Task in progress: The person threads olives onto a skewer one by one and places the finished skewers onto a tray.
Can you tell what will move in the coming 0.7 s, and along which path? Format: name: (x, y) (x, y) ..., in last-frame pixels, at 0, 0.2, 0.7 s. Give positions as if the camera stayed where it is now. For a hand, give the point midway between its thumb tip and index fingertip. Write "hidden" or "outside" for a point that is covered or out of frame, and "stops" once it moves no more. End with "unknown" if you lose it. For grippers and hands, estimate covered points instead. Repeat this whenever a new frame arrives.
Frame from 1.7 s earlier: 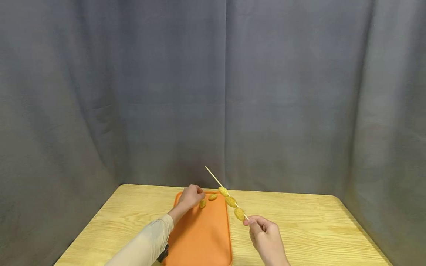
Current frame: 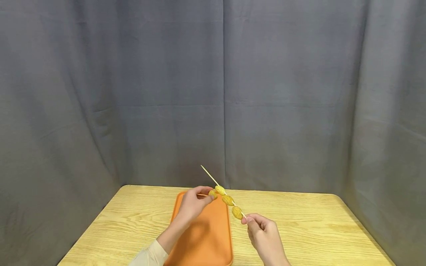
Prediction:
yellow-green olive: (213, 194) (211, 192) (195, 185)
left hand: (215, 190) (212, 188) (198, 181)

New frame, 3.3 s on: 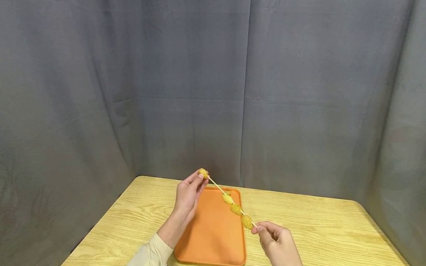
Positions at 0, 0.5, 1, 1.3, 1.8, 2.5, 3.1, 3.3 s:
wooden skewer with green olives: (230, 200) (230, 201) (229, 202) (228, 203) (228, 202) (232, 202) (234, 200) (238, 198)
yellow-green olive: (203, 174) (205, 176) (206, 177) (208, 178) (211, 181) (221, 189) (223, 188) (229, 187)
left hand: (205, 171) (208, 173) (208, 174) (210, 175) (213, 178) (223, 185) (225, 185) (226, 184)

